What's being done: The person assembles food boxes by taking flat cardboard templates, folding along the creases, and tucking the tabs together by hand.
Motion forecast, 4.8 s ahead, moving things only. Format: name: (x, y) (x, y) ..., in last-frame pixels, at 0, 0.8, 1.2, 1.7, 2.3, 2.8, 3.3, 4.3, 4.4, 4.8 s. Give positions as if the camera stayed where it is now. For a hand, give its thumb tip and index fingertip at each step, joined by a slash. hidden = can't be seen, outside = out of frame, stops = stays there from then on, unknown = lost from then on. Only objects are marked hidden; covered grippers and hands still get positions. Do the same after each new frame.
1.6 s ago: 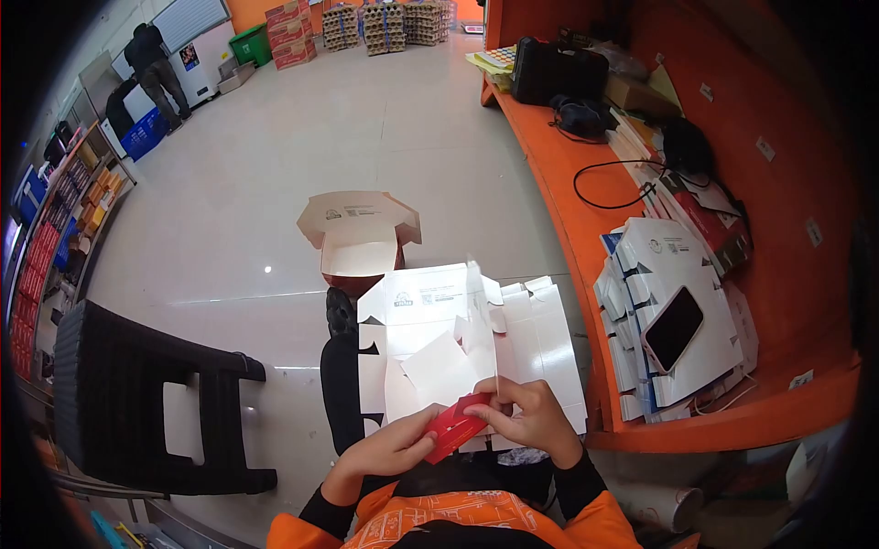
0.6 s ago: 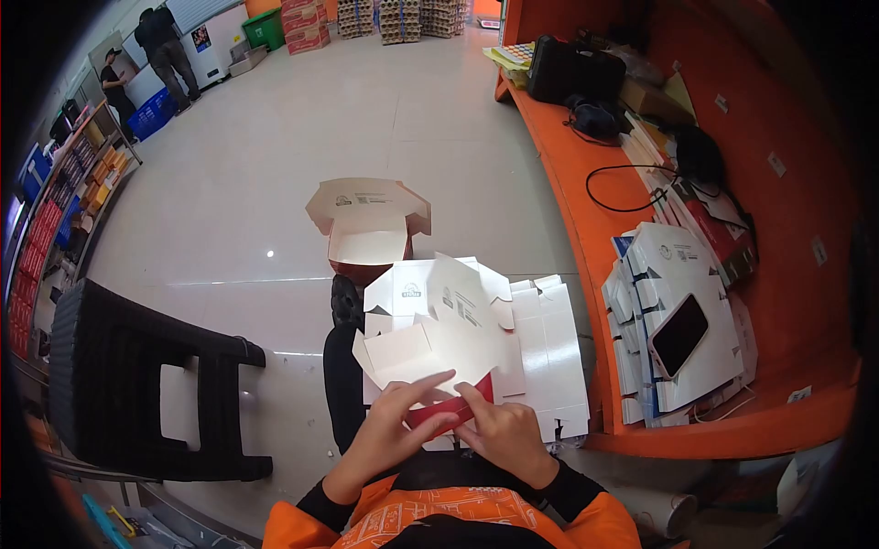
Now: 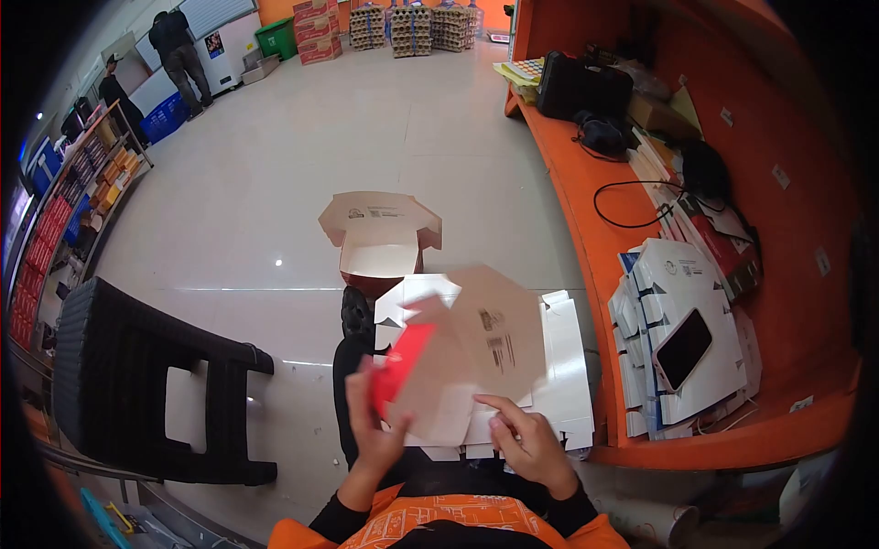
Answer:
red and white cardboard food box: (450, 364) (471, 356) (470, 363) (451, 343) (458, 344) (471, 343) (427, 313) (373, 236) stops
left hand: (416, 413)/(367, 359) (419, 400)/(416, 369) (417, 395)/(412, 354) (429, 404)/(398, 345) (431, 412)/(402, 348) (435, 408)/(406, 338) (400, 357)/(357, 305) (333, 253)/(334, 243) stops
right hand: (491, 426)/(483, 397) (430, 383)/(424, 369) (423, 391)/(418, 372) (479, 376)/(469, 353) (458, 368)/(467, 357) (451, 369)/(459, 337) (414, 371)/(418, 340) (401, 268)/(413, 246) (404, 268)/(415, 249) (406, 267)/(413, 256)

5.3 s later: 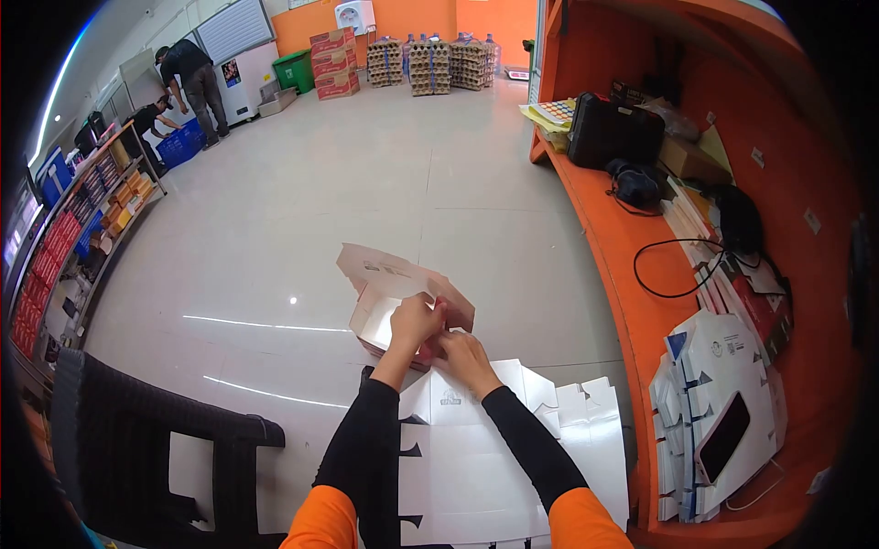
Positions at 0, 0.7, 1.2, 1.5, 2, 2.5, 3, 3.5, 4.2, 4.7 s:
red and white cardboard food box: (467, 460) (467, 460) (467, 460) (467, 460) (467, 460) (467, 460) (467, 460) (478, 453) (481, 435) (481, 441)
left hand: (443, 307)/(430, 305) (443, 309)/(433, 307) (449, 308)/(438, 309) (374, 293)/(353, 285) (360, 311)/(353, 310) (361, 281)/(357, 298) (345, 289)/(347, 298) (425, 495)/(383, 462) (485, 506)/(455, 475) (530, 494)/(504, 460)
right hand: (429, 360)/(438, 346) (452, 343)/(449, 324) (456, 340)/(450, 327) (446, 315)/(453, 313) (433, 319)/(446, 313) (442, 297)/(446, 303) (443, 305)/(451, 313) (539, 483)/(570, 458) (494, 509)/(527, 476) (526, 529)/(531, 505)

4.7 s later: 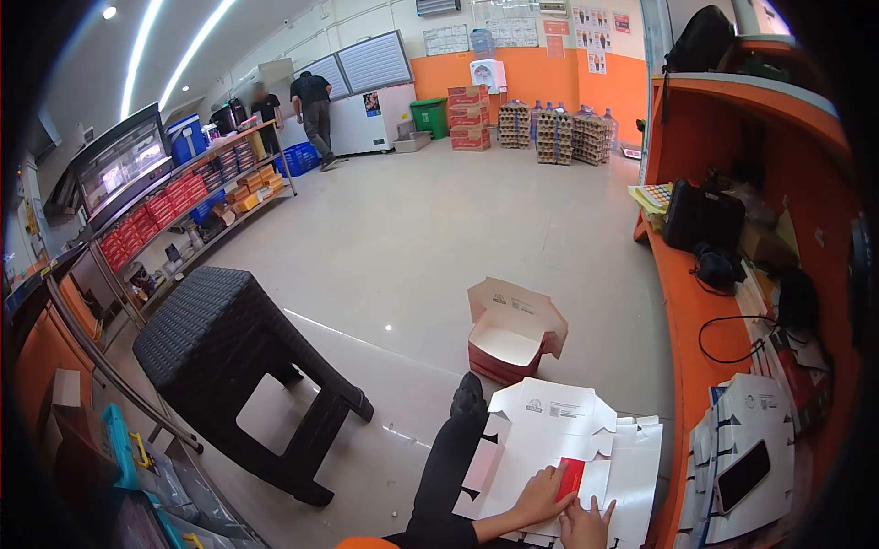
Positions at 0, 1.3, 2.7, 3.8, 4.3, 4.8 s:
red and white cardboard food box: (541, 460) (534, 448) (538, 473) (520, 474) (522, 468) (528, 457)
left hand: (573, 493)/(561, 460) (564, 485)/(573, 477) (530, 507)/(543, 497) (519, 519)/(530, 497) (535, 519)/(543, 469) (474, 441)/(456, 413)
right hand: (561, 519)/(571, 502) (562, 513)/(567, 497) (572, 483)/(578, 463) (536, 510)/(532, 503) (536, 528)/(550, 494) (561, 513)/(573, 497)

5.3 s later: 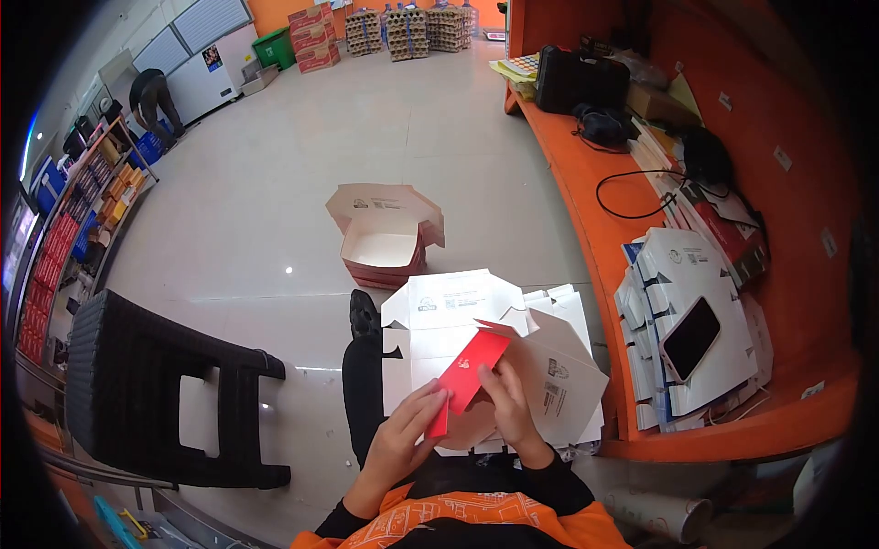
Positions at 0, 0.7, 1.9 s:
red and white cardboard food box: (501, 382) (468, 382) (451, 340)
left hand: (446, 428)/(448, 391) (427, 407)/(421, 359) (413, 394)/(382, 333)
right hand: (489, 365)/(470, 358) (438, 393)/(435, 397) (440, 365)/(450, 334)

